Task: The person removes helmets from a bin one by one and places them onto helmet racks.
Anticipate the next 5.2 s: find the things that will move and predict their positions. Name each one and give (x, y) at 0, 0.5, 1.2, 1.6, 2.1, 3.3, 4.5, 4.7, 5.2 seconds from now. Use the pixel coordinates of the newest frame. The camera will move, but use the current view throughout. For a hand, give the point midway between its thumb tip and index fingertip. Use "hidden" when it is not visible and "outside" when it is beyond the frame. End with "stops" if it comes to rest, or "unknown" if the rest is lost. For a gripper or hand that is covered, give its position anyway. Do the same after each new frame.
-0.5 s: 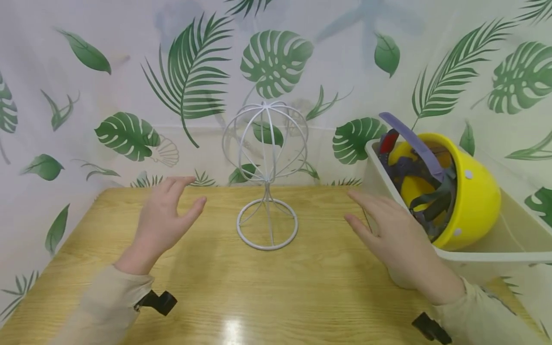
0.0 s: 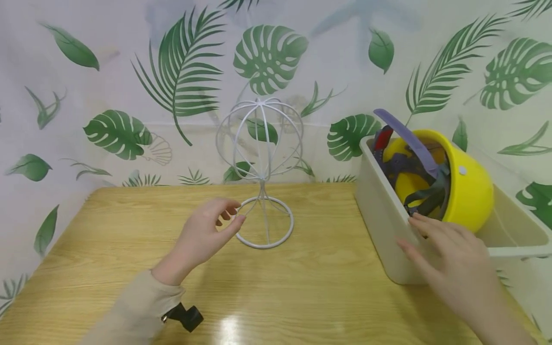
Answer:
yellow hard hat: (446, 189) (446, 189) (446, 189) (446, 189) (448, 188) (470, 170) (485, 130) (476, 115) (407, 76)
left hand: (255, 209) (302, 219) (387, 182) (421, 179) (445, 182) (441, 154) (405, 105) (389, 94) (311, 56)
right hand: (399, 229) (452, 228) (465, 235) stops

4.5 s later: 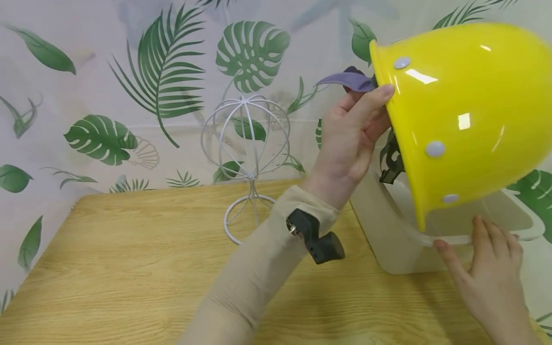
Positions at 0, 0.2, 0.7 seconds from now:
yellow hard hat: (461, 117) (450, 101) (381, 65)
left hand: (385, 96) (369, 86) (287, 49)

